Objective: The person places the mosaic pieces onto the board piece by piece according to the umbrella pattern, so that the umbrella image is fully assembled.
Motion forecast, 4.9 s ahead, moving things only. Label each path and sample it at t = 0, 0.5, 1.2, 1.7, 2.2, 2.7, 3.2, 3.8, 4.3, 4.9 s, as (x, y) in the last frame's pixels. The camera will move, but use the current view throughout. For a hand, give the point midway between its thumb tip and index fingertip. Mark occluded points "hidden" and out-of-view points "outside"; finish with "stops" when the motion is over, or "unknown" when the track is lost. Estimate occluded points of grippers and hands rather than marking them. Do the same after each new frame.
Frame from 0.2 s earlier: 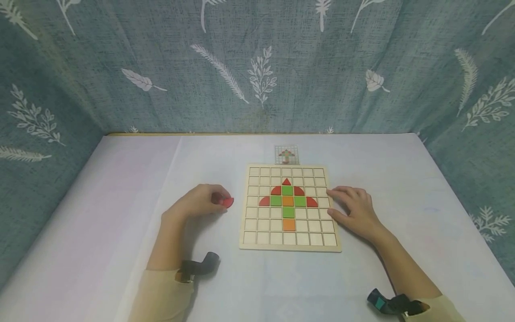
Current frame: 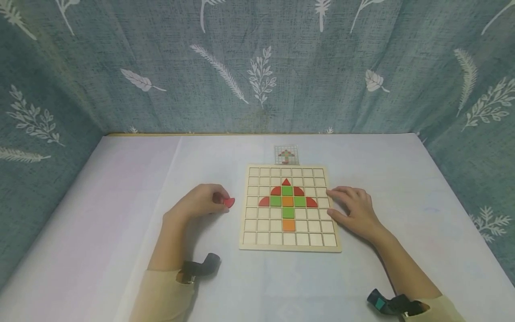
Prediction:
red quarter-circle mosaic piece: (229, 202) (236, 202) (260, 213) (281, 227) (287, 236) stops
left hand: (221, 206) (228, 206) (251, 216) (273, 229) (278, 237) (282, 240) (281, 239) (273, 237) (259, 229) (226, 212)

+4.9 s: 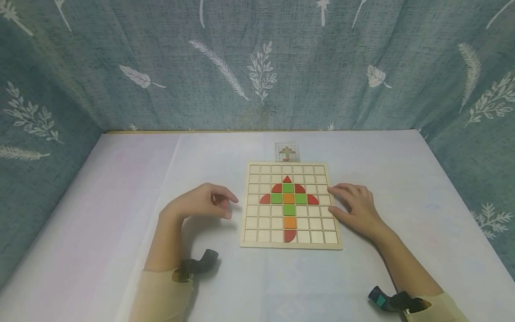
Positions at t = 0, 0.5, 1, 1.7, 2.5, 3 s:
red quarter-circle mosaic piece: (211, 205) (211, 205) (211, 205) (218, 201) (249, 211) (268, 225)
left hand: (227, 210) (208, 204) (207, 207) (216, 204) (247, 215) (264, 226)

